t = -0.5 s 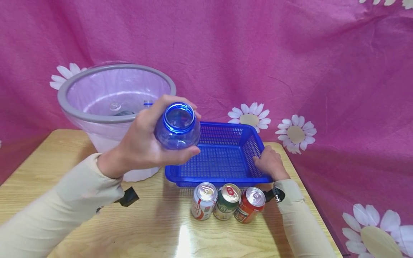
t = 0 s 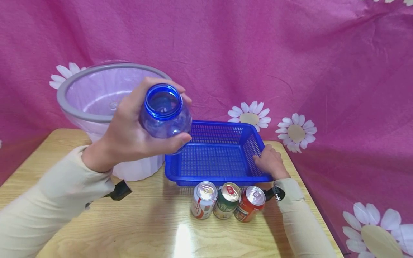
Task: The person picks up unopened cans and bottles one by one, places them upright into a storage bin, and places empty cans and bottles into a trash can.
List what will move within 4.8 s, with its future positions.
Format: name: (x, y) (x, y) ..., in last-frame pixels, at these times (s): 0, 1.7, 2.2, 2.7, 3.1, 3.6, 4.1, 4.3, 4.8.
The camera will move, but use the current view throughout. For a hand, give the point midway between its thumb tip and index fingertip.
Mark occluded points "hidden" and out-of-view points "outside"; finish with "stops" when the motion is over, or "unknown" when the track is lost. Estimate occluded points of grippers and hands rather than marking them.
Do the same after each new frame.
clear blue plastic bottle: (166, 120) hidden hidden hidden (102, 76) (102, 81) (108, 86) (110, 89) (117, 93)

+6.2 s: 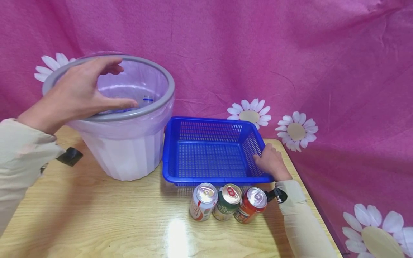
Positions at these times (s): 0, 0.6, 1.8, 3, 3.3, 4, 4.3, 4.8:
left hand: (137, 84) (136, 84) (164, 112) (195, 172) (204, 183) (218, 187) (220, 188) (219, 195)

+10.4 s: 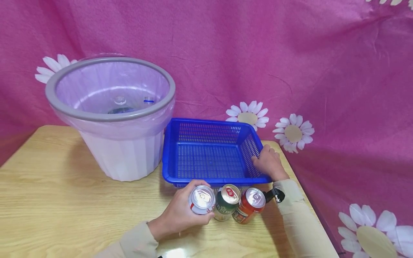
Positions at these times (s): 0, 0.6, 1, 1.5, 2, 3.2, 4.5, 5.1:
white and red drink can: (202, 201) (201, 192) (201, 182) (199, 171) (195, 159) (190, 156) (192, 159) (191, 161)
left hand: (214, 198) (215, 190) (215, 179) (213, 168) (207, 155) (201, 152) (201, 159) (201, 155)

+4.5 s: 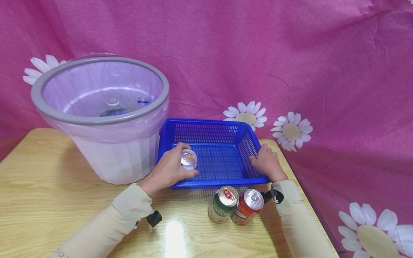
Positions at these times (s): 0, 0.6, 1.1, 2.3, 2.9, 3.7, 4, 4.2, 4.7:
left hand: (197, 160) (198, 156) (197, 153) (220, 169) (239, 190) (242, 193) (240, 194) (239, 196) (236, 201)

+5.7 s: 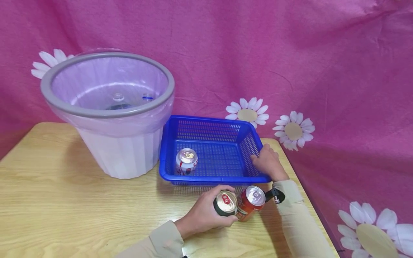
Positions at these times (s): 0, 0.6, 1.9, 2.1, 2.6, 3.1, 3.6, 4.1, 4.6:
green can with gold top: (225, 204) (225, 205) (227, 200) (228, 197) (229, 184) (225, 166) (220, 154) stops
left hand: (237, 201) (237, 204) (238, 198) (240, 194) (241, 182) (237, 164) (231, 148) (230, 151) (228, 154)

